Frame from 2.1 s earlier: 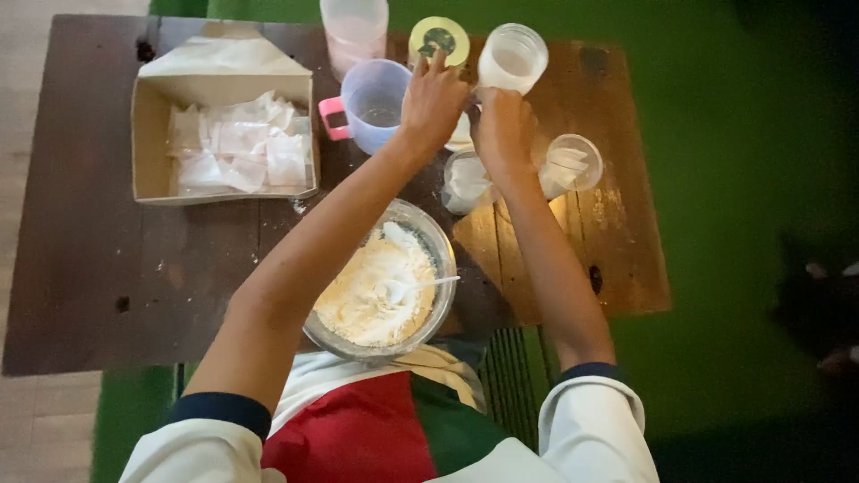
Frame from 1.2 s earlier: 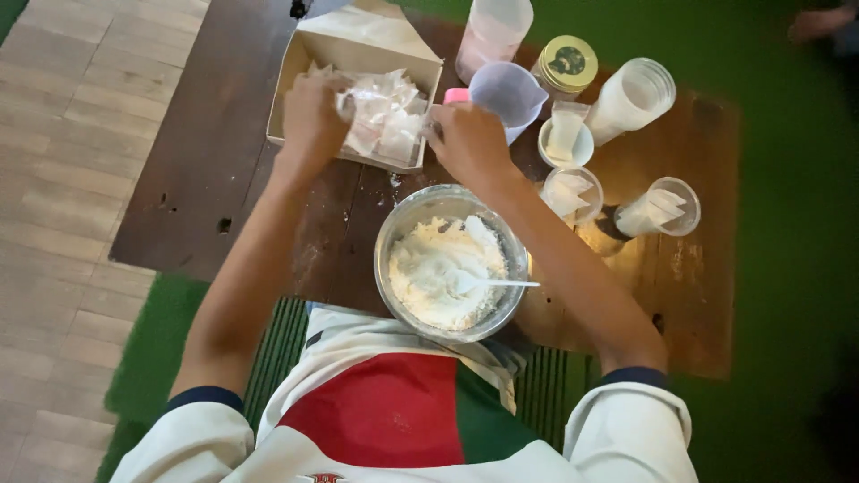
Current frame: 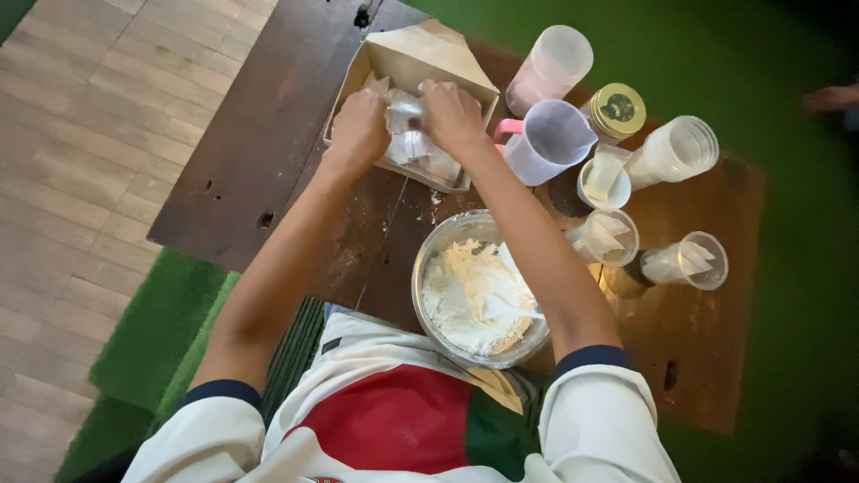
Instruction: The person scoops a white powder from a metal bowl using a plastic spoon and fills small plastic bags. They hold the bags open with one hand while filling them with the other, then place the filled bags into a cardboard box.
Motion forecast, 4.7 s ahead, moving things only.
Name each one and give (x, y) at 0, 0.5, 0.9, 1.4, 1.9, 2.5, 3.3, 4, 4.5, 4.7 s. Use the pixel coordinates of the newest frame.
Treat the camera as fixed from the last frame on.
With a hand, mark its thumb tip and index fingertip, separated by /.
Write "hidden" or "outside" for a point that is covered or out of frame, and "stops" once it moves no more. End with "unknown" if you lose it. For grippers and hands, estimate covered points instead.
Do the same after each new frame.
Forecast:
white plastic spoon: (513, 311) (513, 311) (513, 311) (513, 311) (513, 311) (513, 311) (513, 311) (513, 311) (522, 309) (508, 291)
small clear plastic bag: (404, 107) (403, 113) (418, 117) (423, 101) (503, 199) (510, 257) (500, 286) (478, 282) (475, 276) (475, 275)
left hand: (372, 117)/(384, 122) (371, 147)/(382, 89) (405, 125)/(393, 108) (411, 87)/(394, 93) (509, 212)/(515, 183) (541, 279)/(534, 252) (500, 312)/(502, 287) (502, 296)/(496, 283) (505, 286)/(494, 270) (505, 287)/(495, 272)
right hand: (409, 125)/(428, 103) (439, 147)/(414, 119) (449, 140)/(435, 114) (432, 128)/(437, 84) (528, 195)/(527, 191) (543, 247)/(538, 241) (525, 306)/(501, 306) (561, 305)/(554, 286) (533, 314)/(546, 307) (533, 298)/(553, 282)

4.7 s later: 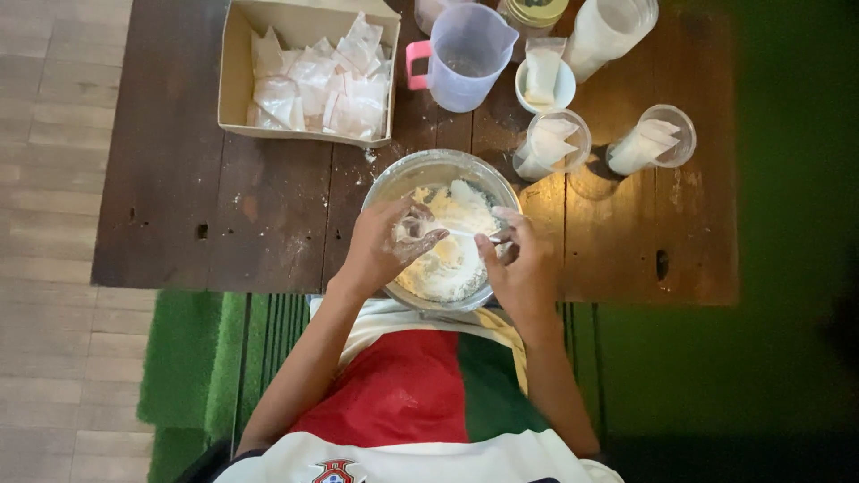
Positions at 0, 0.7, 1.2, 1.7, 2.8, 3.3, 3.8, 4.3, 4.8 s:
white plastic spoon: (466, 233) (454, 221) (475, 207) (470, 219) (487, 223) (472, 239) (469, 254) (471, 262) (460, 266)
small clear plastic bag: (409, 231) (405, 228) (401, 223) (398, 217) (421, 230) (425, 236) (434, 247) (442, 252) (441, 249)
left hand: (444, 233)/(430, 220) (430, 219)/(426, 216) (418, 212)/(408, 213) (419, 208)/(414, 197) (433, 231)/(434, 187) (452, 242)/(444, 182) (465, 257)/(464, 207) (465, 262)/(477, 201) (468, 257)/(473, 213)
right hand: (479, 235)/(498, 212) (455, 222)/(450, 217) (503, 220)/(490, 217) (490, 219)/(478, 223) (546, 223)/(531, 220) (504, 242)/(493, 255) (503, 258)/(482, 276) (475, 258)/(472, 273) (465, 288)/(475, 297)

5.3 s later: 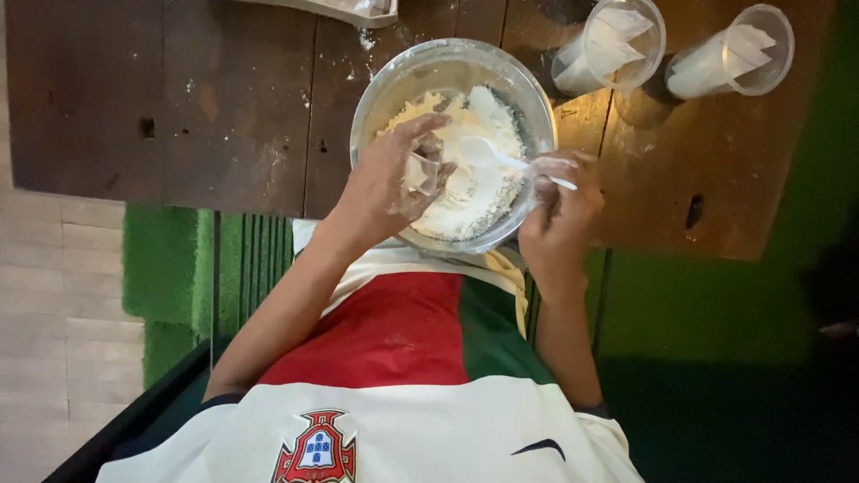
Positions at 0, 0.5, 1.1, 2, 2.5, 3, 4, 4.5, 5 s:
white plastic spoon: (507, 161) (513, 160) (505, 180) (507, 161) (549, 151) (483, 200) (510, 151) (552, 157) (501, 199)
left hand: (444, 171)/(444, 120) (441, 161)/(433, 104) (458, 180)/(449, 100) (458, 165)/(448, 118) (460, 167)/(447, 117) (460, 185)/(454, 121) (464, 173)/(450, 148) (463, 173)/(447, 89) (461, 178)/(455, 132)
right hand: (554, 172)/(530, 176) (563, 168)/(544, 179) (559, 180)/(532, 193) (540, 167)/(520, 171) (615, 153)/(592, 163) (529, 204)/(502, 223) (545, 151)/(527, 158) (625, 168)/(601, 175) (556, 211)/(526, 235)

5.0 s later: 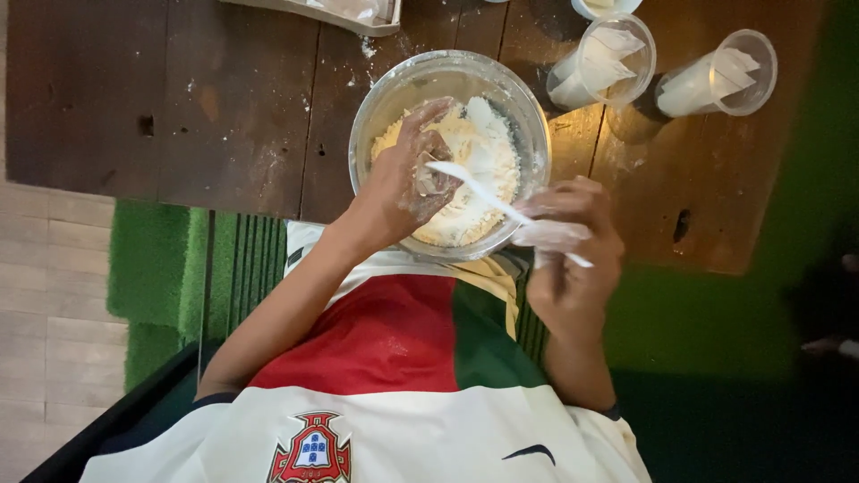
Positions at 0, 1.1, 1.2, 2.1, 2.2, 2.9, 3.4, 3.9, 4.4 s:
white plastic spoon: (498, 204) (548, 165) (523, 171) (507, 157) (489, 163) (537, 151) (469, 201) (505, 145) (503, 145)
small clear plastic bag: (431, 178) (431, 173) (432, 174) (423, 164) (421, 162) (425, 162) (426, 178) (424, 163) (422, 163)
left hand: (459, 183)/(454, 138) (461, 180)/(451, 105) (459, 187)/(447, 107) (454, 159)/(438, 103) (454, 156)/(438, 109) (458, 164)/(437, 126) (447, 182)/(434, 94) (449, 166)/(425, 88) (463, 161)/(434, 99)
right hand: (551, 217)/(521, 240) (620, 180)/(595, 186) (589, 177)/(562, 184) (550, 167)/(532, 166) (528, 169)/(506, 172) (606, 170)/(580, 176) (515, 209)/(484, 234) (543, 155)/(524, 157) (553, 152)/(532, 155)

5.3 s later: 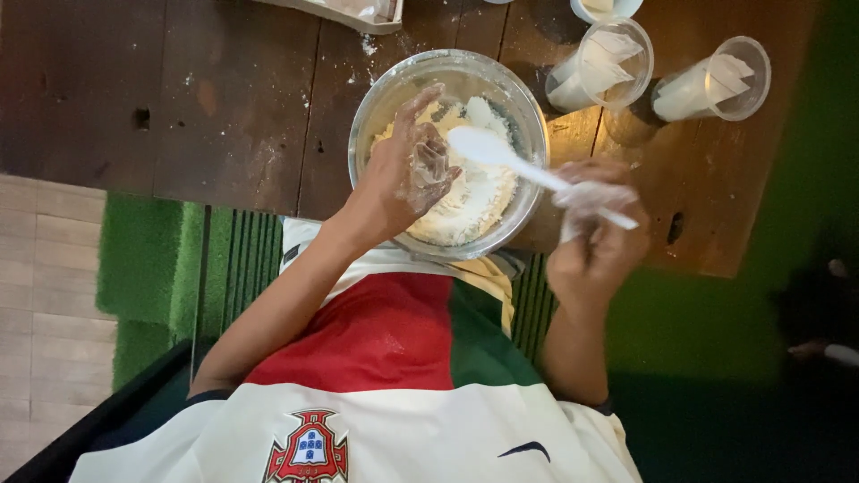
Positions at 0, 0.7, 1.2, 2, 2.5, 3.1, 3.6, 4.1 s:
white plastic spoon: (528, 170) (508, 146) (515, 163) (504, 155) (506, 161) (491, 181) (545, 161) (483, 170)
right hand: (565, 211)/(562, 195) (548, 154)/(534, 150) (567, 183)/(554, 173) (537, 158)/(532, 157) (553, 164)/(534, 170) (543, 205)/(521, 183) (588, 193)/(586, 181) (517, 173)/(502, 180)

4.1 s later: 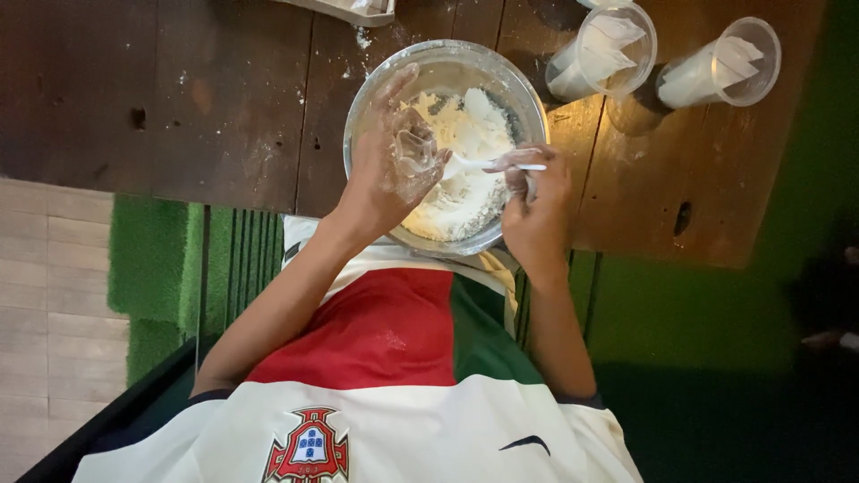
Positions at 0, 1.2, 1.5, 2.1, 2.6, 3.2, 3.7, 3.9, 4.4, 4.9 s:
white plastic spoon: (482, 164) (513, 152) (502, 164) (534, 136) (466, 144) (542, 125) (483, 177) (496, 169) (473, 159) (513, 141)
small clear plastic bag: (415, 152) (423, 161) (427, 165) (422, 157) (400, 133) (416, 145) (431, 167) (430, 161) (410, 147) (412, 145)
left hand: (453, 168)/(424, 79) (455, 165)/(435, 80) (455, 176)/(436, 85) (455, 165)/(426, 77) (439, 133)/(396, 49) (454, 145)/(428, 64) (464, 168)/(460, 58) (461, 165)/(448, 67) (444, 142)/(407, 42) (441, 140)/(407, 46)
right hand: (517, 165)/(501, 173) (569, 188)/(563, 156) (549, 190)/(529, 172) (585, 155)/(563, 151) (500, 158)/(483, 143) (612, 138)/(580, 141) (516, 184)/(493, 209) (534, 181)/(509, 200) (491, 157)/(485, 158) (556, 141)/(539, 144)

